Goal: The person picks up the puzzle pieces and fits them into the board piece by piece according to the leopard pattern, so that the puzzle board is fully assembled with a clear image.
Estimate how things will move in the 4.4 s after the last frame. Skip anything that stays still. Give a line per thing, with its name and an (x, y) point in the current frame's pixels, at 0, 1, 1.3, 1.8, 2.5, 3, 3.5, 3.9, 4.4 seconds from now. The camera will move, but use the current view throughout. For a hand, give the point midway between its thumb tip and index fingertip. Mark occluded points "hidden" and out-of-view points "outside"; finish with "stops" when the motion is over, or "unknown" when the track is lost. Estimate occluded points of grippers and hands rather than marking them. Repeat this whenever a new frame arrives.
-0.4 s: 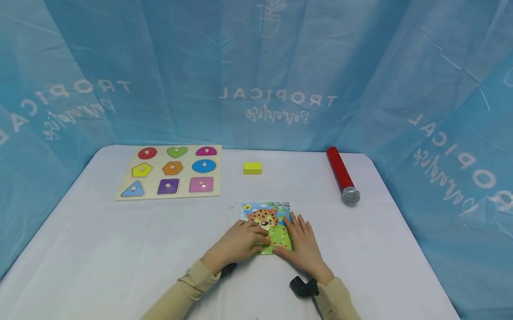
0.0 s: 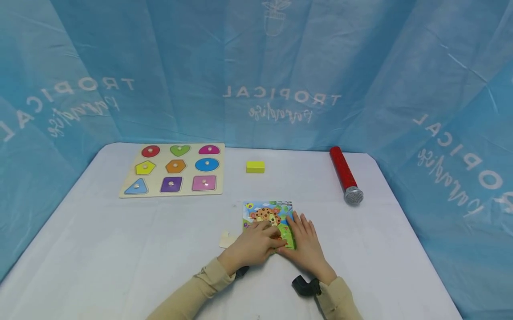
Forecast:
orange and green leopard jigsaw piece: (272, 240) (283, 242) stops
blue and green jigsaw piece with cream back: (228, 239) (228, 239) (227, 240) (227, 241) (227, 242) (221, 243) (251, 224) (281, 218) (282, 216)
left hand: (277, 245) (273, 242) (269, 240) (271, 240) (219, 240) (217, 237) (251, 222) (276, 216) (275, 218)
right hand: (276, 232) (285, 223) stops

